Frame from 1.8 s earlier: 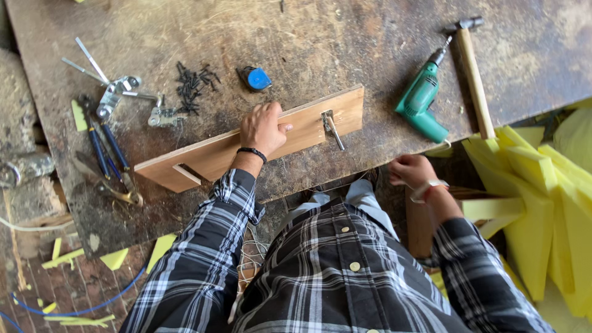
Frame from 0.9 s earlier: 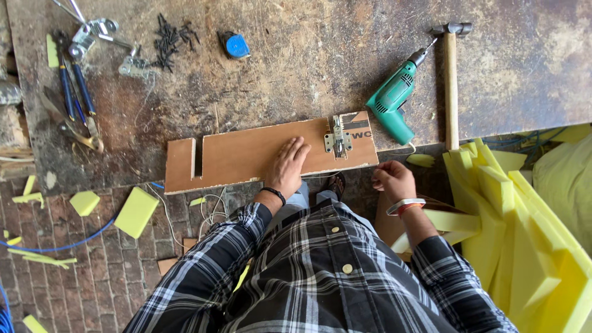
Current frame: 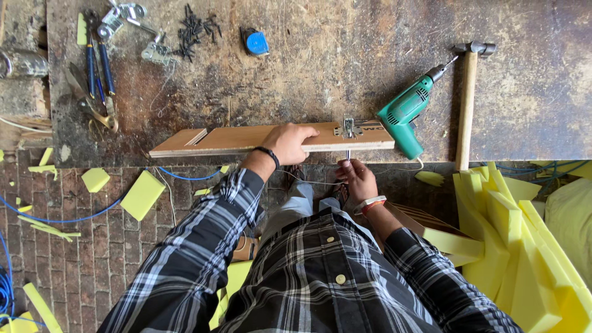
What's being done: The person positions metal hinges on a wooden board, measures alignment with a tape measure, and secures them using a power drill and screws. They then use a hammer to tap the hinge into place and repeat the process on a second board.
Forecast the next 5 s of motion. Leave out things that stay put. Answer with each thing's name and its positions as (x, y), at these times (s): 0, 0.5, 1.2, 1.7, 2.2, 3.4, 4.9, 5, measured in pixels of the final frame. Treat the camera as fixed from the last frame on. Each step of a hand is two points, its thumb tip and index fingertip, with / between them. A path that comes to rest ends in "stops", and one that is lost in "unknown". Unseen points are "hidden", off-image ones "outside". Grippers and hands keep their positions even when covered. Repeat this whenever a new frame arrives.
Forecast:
slotted wooden board: (273, 140) (274, 95) (281, 97) (283, 98) (281, 102) (286, 101) (279, 163) (280, 161)
metal hinge with rod: (349, 132) (344, 96) (341, 92) (340, 83) (340, 72) (327, 93) (342, 155) (344, 152)
left hand: (303, 149)/(316, 134) (307, 83)/(305, 64) (319, 99)/(312, 52) (320, 101)/(312, 56) (313, 118)/(309, 63) (320, 63)/(295, 83) (307, 181)/(323, 168) (311, 176)/(327, 165)
right hand: (342, 163)/(339, 162) (345, 155)/(342, 159) (351, 151)/(347, 160) (350, 126)/(347, 139) (348, 134)/(348, 148) (335, 152)/(343, 163) (342, 191)/(345, 188) (347, 201)/(346, 199)

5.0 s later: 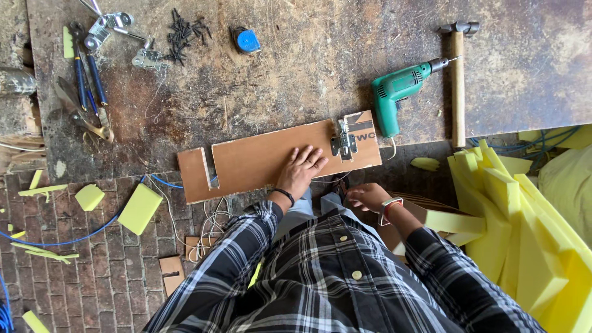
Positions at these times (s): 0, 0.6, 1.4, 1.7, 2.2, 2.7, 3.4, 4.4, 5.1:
slotted wooden board: (279, 157) (277, 146) (300, 152) (305, 152) (304, 155) (277, 153) stops
metal hinge with rod: (147, 57) (147, 57) (147, 57) (147, 57) (147, 61) (171, 128) (188, 181) (189, 162) (200, 160)
left hand: (312, 169)/(326, 157) (312, 168)/(311, 147) (213, 180)/(209, 172) (186, 128)/(190, 125) (162, 55)/(167, 65) (181, 127)/(182, 124) (201, 186)/(202, 178) (192, 157)/(196, 141) (211, 147)/(220, 151)
right hand: (349, 191)/(348, 190) (346, 176)/(342, 174) (236, 148)/(245, 138) (240, 163)/(250, 149) (242, 164)/(248, 151) (237, 111)/(240, 99) (256, 118)/(246, 136) (247, 178)/(235, 183) (256, 196)/(238, 195)

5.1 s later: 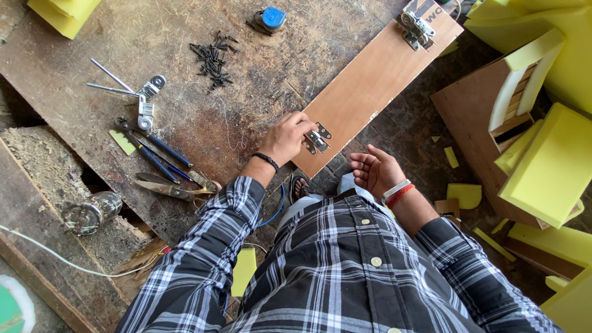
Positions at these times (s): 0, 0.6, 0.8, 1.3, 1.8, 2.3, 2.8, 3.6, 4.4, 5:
left hand: (303, 133)/(314, 129) (300, 135)/(307, 118) (300, 137)/(304, 123) (302, 135)/(305, 127) (299, 134)/(303, 124) (298, 134)/(302, 124) (298, 133)/(302, 124) (301, 131)/(304, 123) (300, 133)/(303, 124) (291, 49)/(282, 24)
right hand: (370, 145)/(353, 157) (371, 150)/(358, 158) (370, 150)/(357, 158) (371, 149)/(360, 157) (377, 137)/(370, 140) (387, 95)/(386, 90) (341, 150)/(336, 137) (338, 156)/(331, 139) (338, 158)/(330, 140) (360, 148)/(361, 133)

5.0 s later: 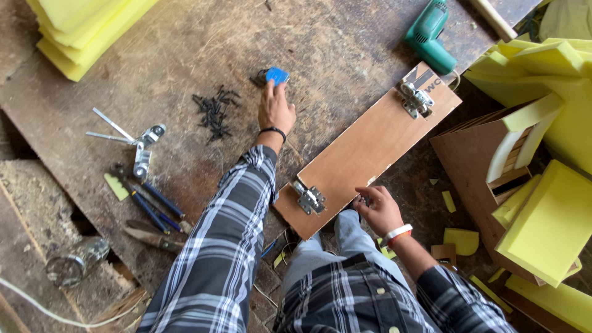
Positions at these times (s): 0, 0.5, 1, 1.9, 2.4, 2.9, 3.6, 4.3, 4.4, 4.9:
blue tape measure: (275, 77) (311, 104) (330, 219) (351, 233) stops
left hand: (293, 102)/(285, 79) (317, 119)/(311, 102) (335, 224)/(330, 216) (310, 199)/(291, 169) (309, 205)/(290, 171) stops
right hand: (356, 205)/(357, 189) (360, 191)/(360, 175) (335, 220)/(328, 208) (340, 215)/(338, 219) (339, 214)/(336, 217) (339, 214)/(336, 217) (339, 215)/(336, 216) (341, 216)/(338, 217) (341, 215)/(338, 217) (341, 213)/(336, 212)

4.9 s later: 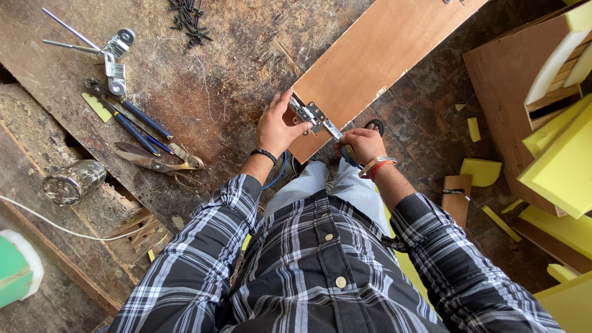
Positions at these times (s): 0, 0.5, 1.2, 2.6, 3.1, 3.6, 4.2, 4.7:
blue tape measure: (352, 155) (351, 155) (348, 160) (332, 169) (332, 168) (337, 167) (350, 155) (350, 154)
right hand: (345, 136)/(340, 136) (345, 136)/(340, 135) (341, 143)/(336, 145) (326, 150)/(322, 151) (326, 150)/(322, 150) (332, 149)/(327, 148) (345, 136)/(340, 134) (344, 136)/(340, 133)

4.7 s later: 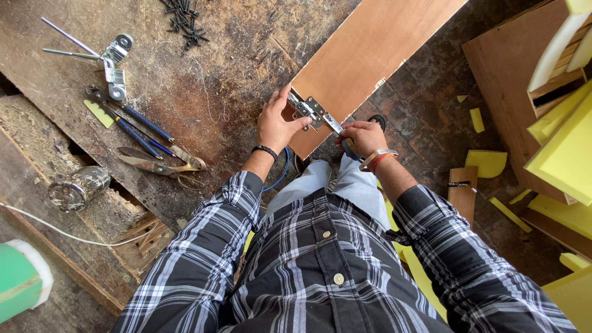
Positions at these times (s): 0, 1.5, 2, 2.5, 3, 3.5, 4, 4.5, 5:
blue tape measure: (352, 149) (335, 164) (335, 164) (336, 165) (336, 164) (352, 149) stops
right hand: (345, 131)/(341, 129) (328, 146)/(323, 148) (328, 146)/(323, 148) (329, 146)/(324, 148) (330, 146)/(325, 146) (348, 131)/(343, 130) stops

